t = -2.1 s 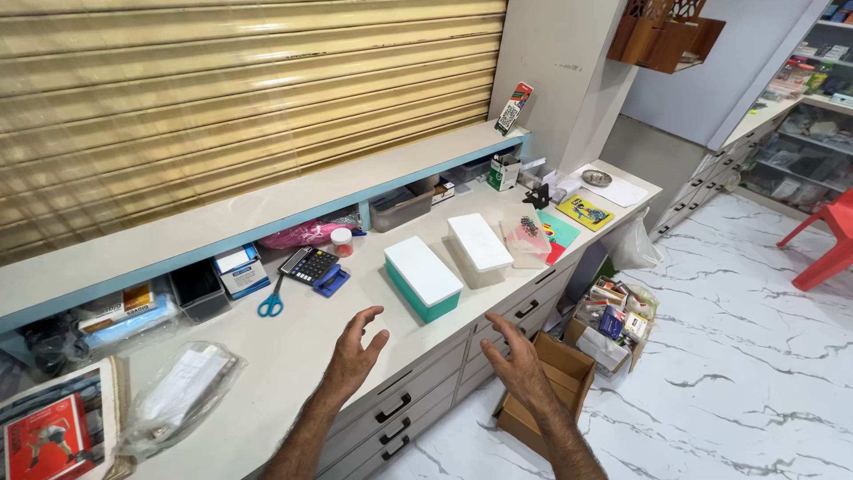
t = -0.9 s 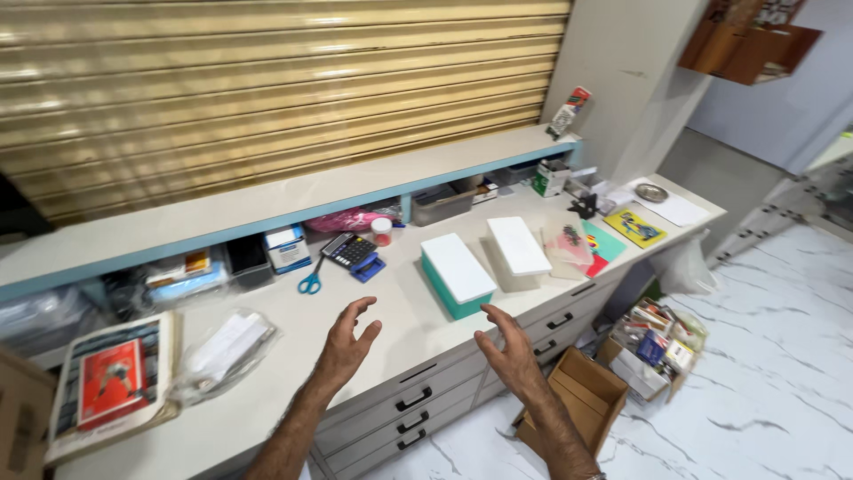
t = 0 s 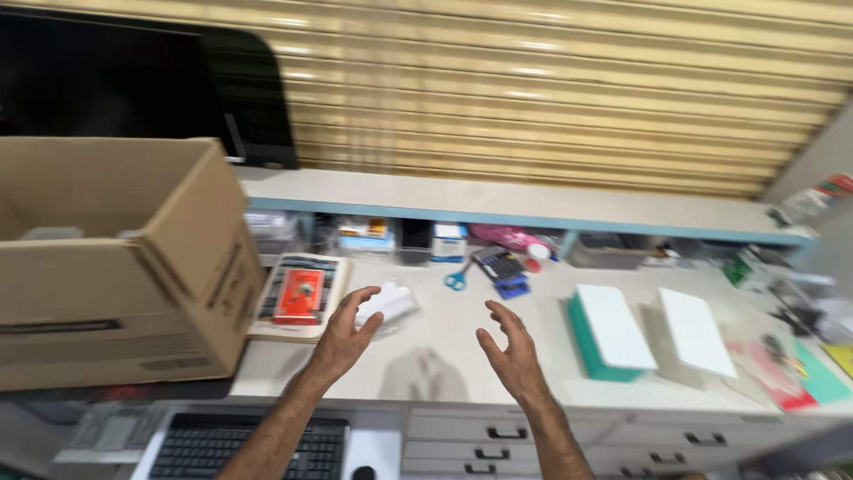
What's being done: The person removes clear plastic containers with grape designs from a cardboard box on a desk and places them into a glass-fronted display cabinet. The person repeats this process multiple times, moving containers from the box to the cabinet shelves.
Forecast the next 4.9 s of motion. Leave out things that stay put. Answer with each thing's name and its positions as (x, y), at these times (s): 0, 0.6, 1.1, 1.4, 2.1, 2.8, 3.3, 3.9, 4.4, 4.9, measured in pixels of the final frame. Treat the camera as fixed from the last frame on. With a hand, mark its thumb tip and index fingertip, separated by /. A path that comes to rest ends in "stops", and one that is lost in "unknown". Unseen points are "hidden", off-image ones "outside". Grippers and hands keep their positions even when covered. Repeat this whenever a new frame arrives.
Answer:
large open cardboard box: (120, 260) (120, 260) (120, 260) (116, 265) (80, 270) outside outside outside outside outside
left hand: (380, 316)/(376, 289) (202, 293)/(198, 266) (22, 306)/outside (13, 302)/outside outside outside outside outside outside outside
right hand: (478, 333)/(488, 303) (296, 285)/(302, 251) (180, 273)/(198, 239) (131, 249)/(194, 221) (167, 279)/(204, 262) (71, 364)/(89, 316) outside outside outside outside

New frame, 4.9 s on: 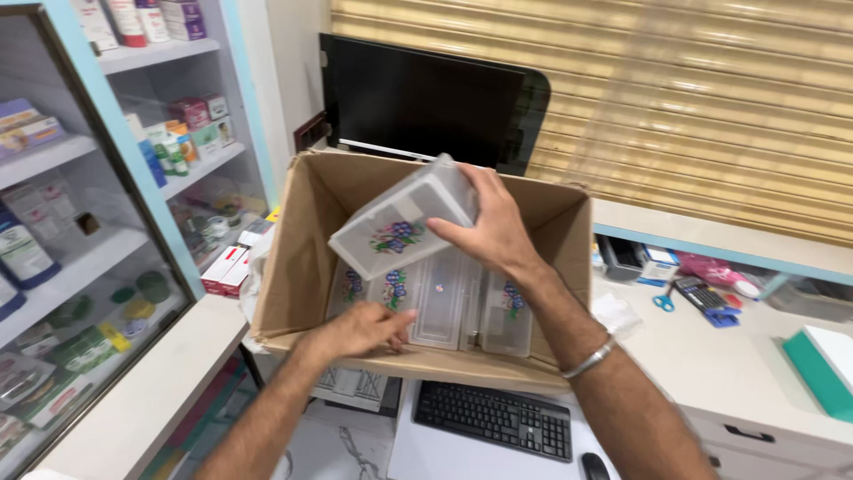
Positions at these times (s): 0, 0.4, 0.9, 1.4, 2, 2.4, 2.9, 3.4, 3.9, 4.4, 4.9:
large open cardboard box: (426, 269) (440, 240) (453, 228) stops
clear plastic container with grape design: (403, 224) (495, 277) (492, 281) (479, 270) (488, 269) (519, 256) (482, 251) (469, 228) (470, 210) (473, 212) (477, 203)
clear plastic container with grape design: (393, 287) (393, 287) (393, 287) (401, 268) (429, 249) (448, 237) (459, 231) (469, 219) (479, 222) (454, 240) (476, 247)
left hand: (415, 315)/(403, 340) (400, 300)/(384, 274) (388, 261)/(365, 226) (401, 263)/(378, 249) (419, 234)/(395, 214) (410, 199)/(430, 221) (438, 215)/(424, 218) (429, 203)/(444, 213) (416, 197)/(431, 206) (429, 204)/(445, 220) (429, 202)/(447, 206)
right hand: (430, 227)/(459, 164) (498, 273)/(533, 230) (503, 282)/(537, 244) (499, 269)/(529, 244) (507, 265)/(534, 241) (568, 225)/(562, 213) (508, 215)/(479, 211) (494, 191)/(461, 201) (482, 198)/(452, 206) (508, 202)/(461, 217) (507, 208)/(459, 220)

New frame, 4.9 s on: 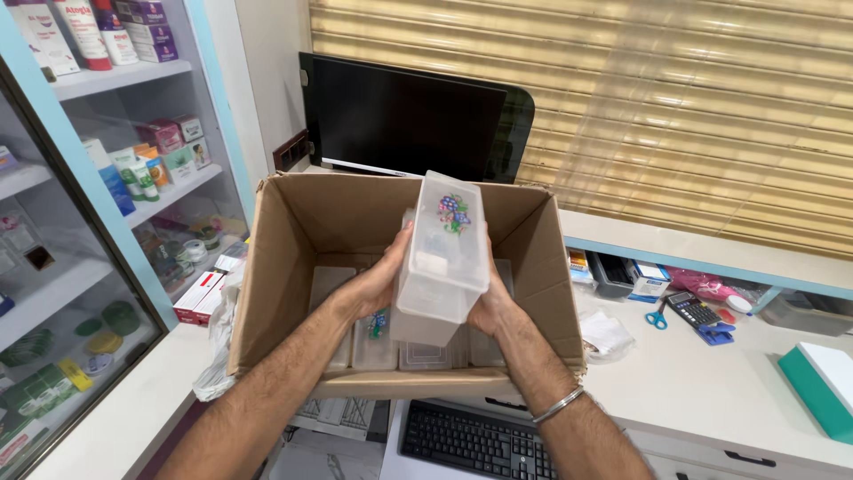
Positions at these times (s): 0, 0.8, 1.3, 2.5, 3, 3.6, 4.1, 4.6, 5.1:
clear plastic container with grape design: (448, 240) (407, 158) (289, 206) hidden hidden hidden hidden hidden hidden
clear plastic container with grape design: (426, 317) (404, 245) (308, 304) hidden hidden hidden hidden hidden hidden
left hand: (405, 230)/(428, 231) (356, 168)/(393, 168) (225, 217)/(277, 212) unknown
right hand: (488, 235)/(440, 245) (441, 169)/(406, 171) (338, 199)/(284, 216) unknown

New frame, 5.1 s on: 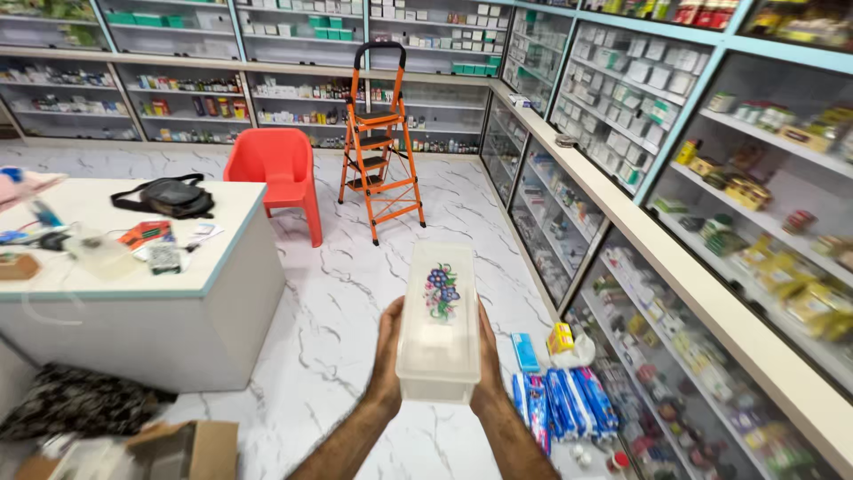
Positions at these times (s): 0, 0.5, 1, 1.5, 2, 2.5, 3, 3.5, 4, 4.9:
clear plastic container with grape design: (440, 313) (428, 185) (432, 132) (443, 104) (427, 92) (423, 82) (430, 68) (426, 68) (427, 71) (459, 77)
clear plastic container with grape design: (436, 392) (427, 228) (429, 163) (444, 127) (429, 112) (424, 101) (433, 87) (430, 87) (430, 89) (457, 97)
orange stepladder with black handle: (378, 153) (378, 153) (378, 153) (378, 153) (378, 153) (378, 153) (378, 153) (369, 137) (372, 135) (417, 109)
left hand: (400, 315)/(409, 301) (396, 194)/(406, 183) (411, 129)/(411, 131) (428, 99)/(427, 102) (418, 101)/(421, 104) (412, 82)/(417, 87) (419, 54)/(411, 47) (399, 50)/(389, 41) (390, 49)/(383, 48) (424, 45)/(423, 42)
right hand: (471, 314)/(463, 292) (449, 187)/(443, 182) (451, 137)/(437, 139) (458, 107)/(451, 108) (440, 78)/(437, 81) (434, 82)/(424, 86) (441, 71)/(432, 74) (436, 70)/(428, 74) (437, 73)/(429, 78) (466, 82)/(461, 86)

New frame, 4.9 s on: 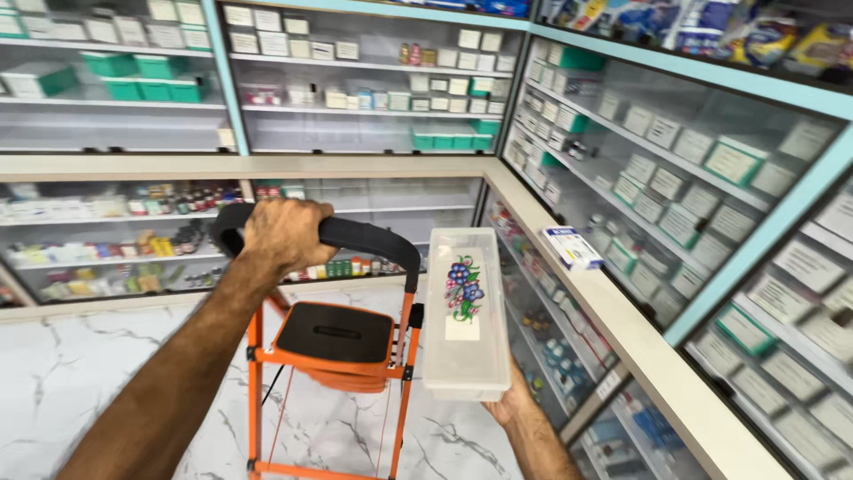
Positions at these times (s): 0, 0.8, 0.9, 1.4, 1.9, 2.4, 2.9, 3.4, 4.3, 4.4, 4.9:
clear plastic container with grape design: (464, 308) (562, 336) (573, 338) (525, 322) (489, 308) (379, 319) (268, 330) (208, 338) (49, 252) (32, 241) outside
clear plastic container with grape design: (464, 393) (533, 417) (542, 418) (504, 403) (474, 391) (378, 408) (292, 417) (245, 413) (75, 306) (62, 291) outside
orange stepladder with black handle: (336, 349) (420, 331) (422, 331) (391, 322) (389, 323) (389, 323) (389, 323) (389, 323) hidden hidden hidden
left hand: (327, 242)/(324, 224) (460, 231)/(470, 210) (461, 231)/(470, 211) (401, 204)/(393, 182) (393, 232)/(357, 195) (362, 329)/(379, 323) (262, 354)/(292, 345) (175, 356)/(184, 340) outside outside outside
right hand: (492, 338)/(470, 333) (612, 356)/(569, 347) (620, 360)/(575, 347) (569, 339)/(526, 330) (533, 332)/(500, 322) (421, 314)/(390, 320) (322, 317)/(314, 306) (249, 309)/(218, 322) (89, 253)/(78, 264) (75, 242)/(64, 253) outside

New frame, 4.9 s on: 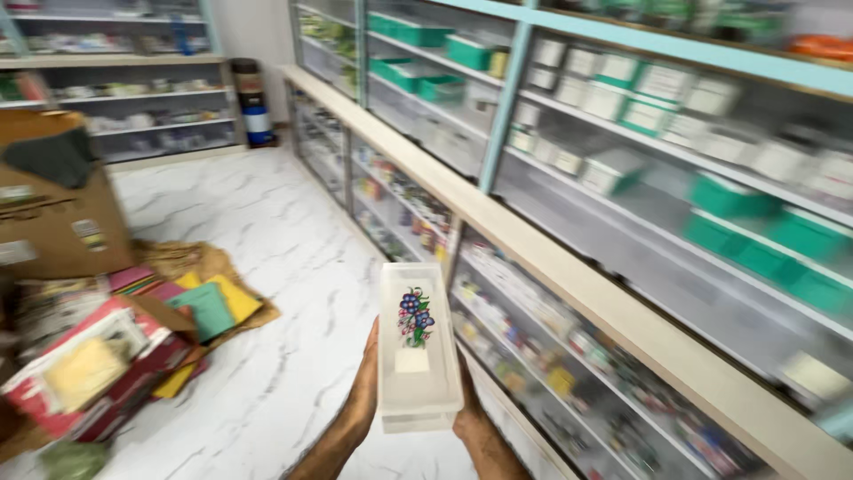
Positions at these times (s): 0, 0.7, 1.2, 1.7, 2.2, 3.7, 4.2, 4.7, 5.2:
clear plastic container with grape design: (416, 337) (338, 174) (319, 120) (289, 84) (281, 54) (294, 8) outside outside outside
clear plastic container with grape design: (418, 421) (341, 214) (325, 148) (293, 106) (281, 72) (289, 27) (289, 25) stops
left hand: (379, 332)/(389, 310) (309, 162)/(315, 161) (301, 113)/(301, 122) (269, 77)/(274, 83) (263, 49)/(266, 50) (285, 20)/(295, 21) stops
right hand: (446, 343)/(429, 334) (351, 179)/(343, 183) (330, 122)/(323, 125) (297, 90)/(292, 93) (288, 64)/(284, 66) (284, 16)/(290, 2) (281, 9)/outside outside outside

